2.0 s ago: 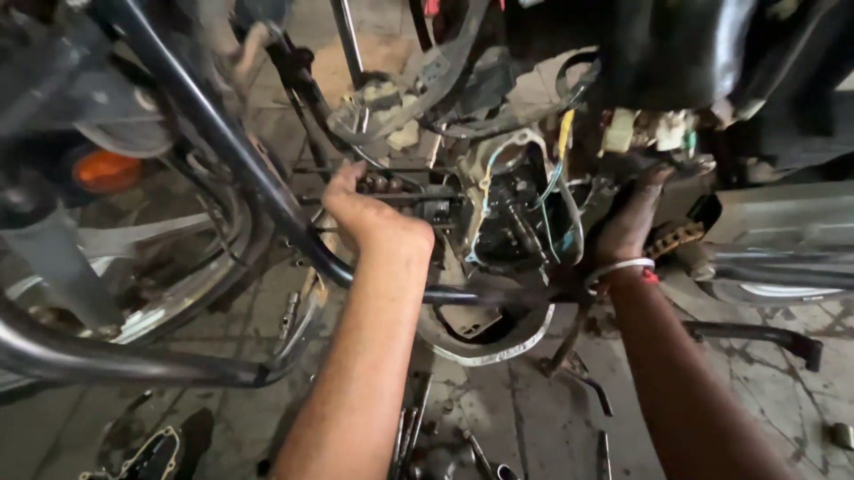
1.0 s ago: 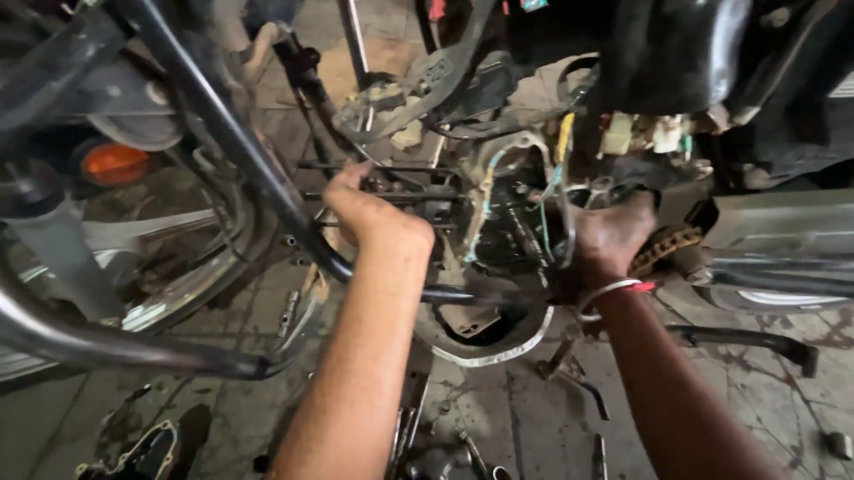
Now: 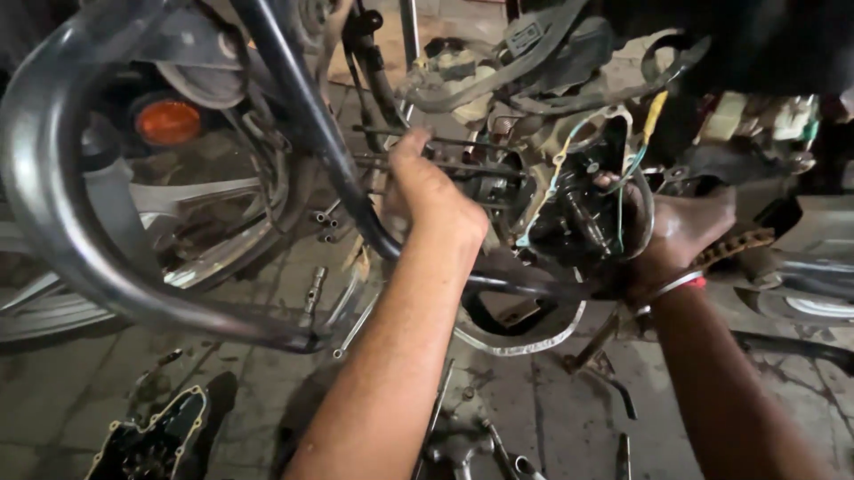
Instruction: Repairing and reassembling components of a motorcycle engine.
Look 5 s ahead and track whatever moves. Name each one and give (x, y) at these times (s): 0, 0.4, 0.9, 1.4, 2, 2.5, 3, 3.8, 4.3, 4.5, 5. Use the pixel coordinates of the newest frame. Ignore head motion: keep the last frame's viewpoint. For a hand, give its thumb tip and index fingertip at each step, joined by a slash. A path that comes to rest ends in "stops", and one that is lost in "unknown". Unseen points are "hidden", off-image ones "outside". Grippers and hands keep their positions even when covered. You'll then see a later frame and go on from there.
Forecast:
open engine crankcase: (567, 197) (565, 173) (571, 181) (557, 186) (560, 183) (566, 174) (556, 182) (555, 202) (556, 194) (550, 191) (548, 198)
left hand: (422, 129)/(422, 136) (433, 118)/(439, 115) (441, 139)/(439, 141) (424, 160)/(427, 159) (430, 155)/(431, 153) (425, 147)/(427, 153) (423, 151)/(424, 155) (425, 173)/(417, 174) (429, 151)/(433, 155) (476, 160)/(466, 175) (475, 221)/(448, 150)
right hand: (627, 155)/(695, 148) (623, 168)/(693, 161) (664, 149)/(685, 160) (609, 149)/(680, 154) (618, 166)/(670, 153) (605, 169)/(654, 154) (622, 229)/(667, 213) (617, 203)/(663, 182) (594, 172)/(636, 152) (595, 175)/(635, 153) (589, 184)/(667, 167)

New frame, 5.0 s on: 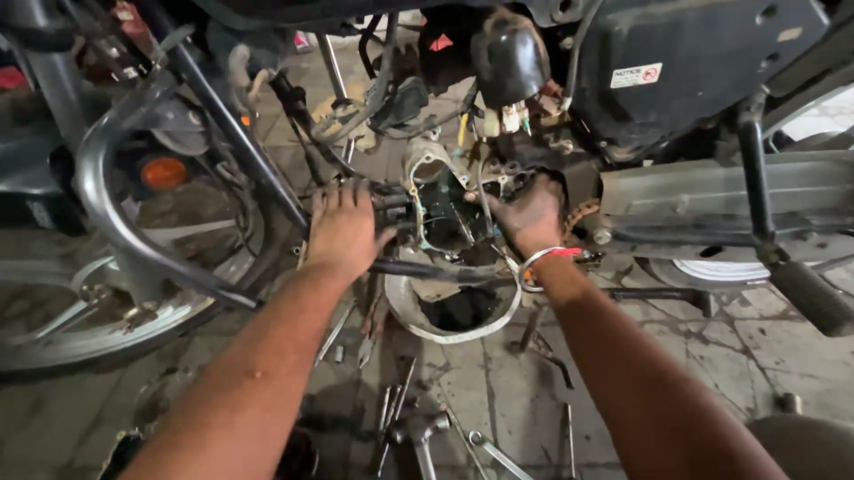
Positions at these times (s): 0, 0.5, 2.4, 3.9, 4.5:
left hand: (389, 234)/(359, 184) (385, 245)/(372, 205) (369, 237)/(369, 223) (375, 233)/(375, 201) (372, 235)/(375, 209)
right hand: (481, 198)/(541, 177) (505, 204)/(503, 197) (529, 235)/(487, 215) (505, 225)/(480, 211) (508, 226)/(479, 213)

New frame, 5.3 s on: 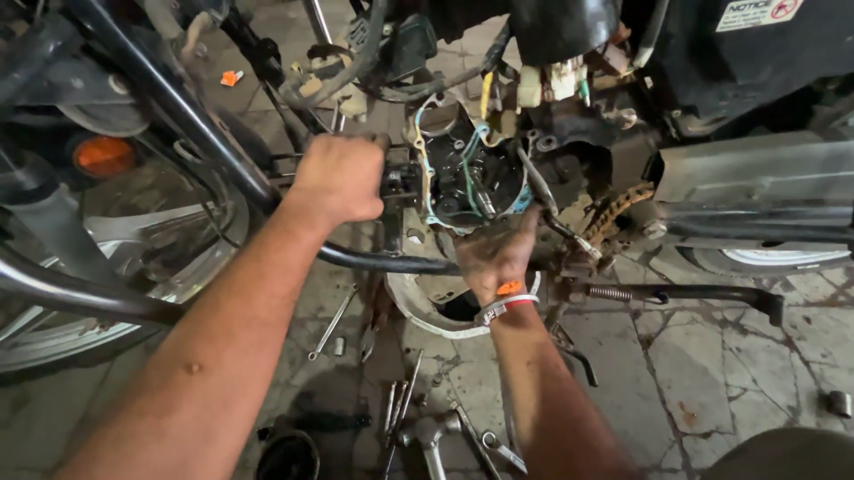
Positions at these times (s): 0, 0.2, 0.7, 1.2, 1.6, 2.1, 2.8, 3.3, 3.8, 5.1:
right hand: (539, 201)/(494, 176) (537, 201)/(496, 172) (540, 202)/(498, 184) (545, 205)/(507, 203) (542, 202)/(496, 192) (531, 177)/(491, 159) (543, 202)/(510, 204) (558, 191)/(519, 191) (527, 176)/(506, 159) (526, 157)/(504, 141)

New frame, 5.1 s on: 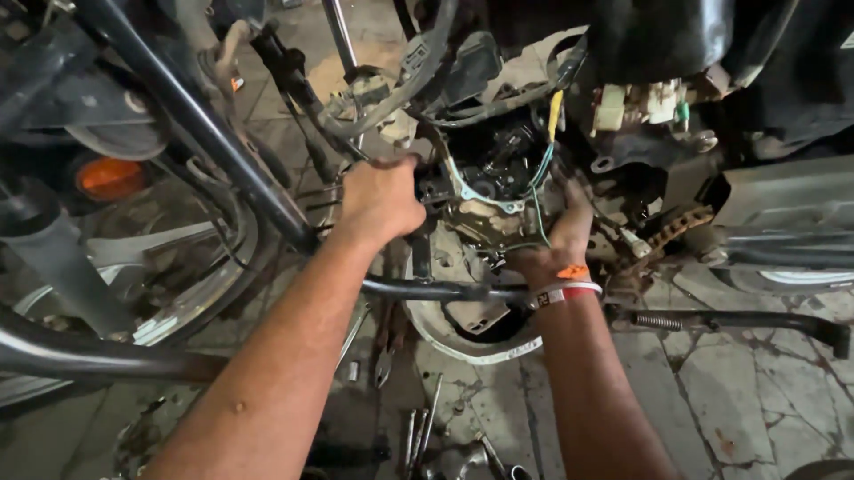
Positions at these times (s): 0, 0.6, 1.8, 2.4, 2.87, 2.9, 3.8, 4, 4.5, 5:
open engine crankcase: (487, 193) (487, 192) (501, 193) (495, 197) (503, 197) (503, 199) (501, 213) stops
long dark steel rod: (495, 460) (495, 460) (495, 460) (495, 460) (495, 460) (495, 460) outside outside outside outside
left hand: (408, 205)/(411, 180) (410, 209)/(412, 177) (422, 218)/(417, 157) (423, 223)/(429, 148) (425, 232)/(423, 154) (424, 232)/(422, 153) (455, 259)/(442, 157) (455, 272)/(447, 183) (462, 272)/(449, 191) (464, 273)/(454, 192)
right hand: (566, 172)/(541, 154) (559, 168)/(531, 161) (587, 192)/(545, 224) (484, 293)/(521, 258) (535, 307)/(576, 286) (534, 306)/(581, 288) outside/(508, 477) outside/(510, 479) outside/(509, 454) outside

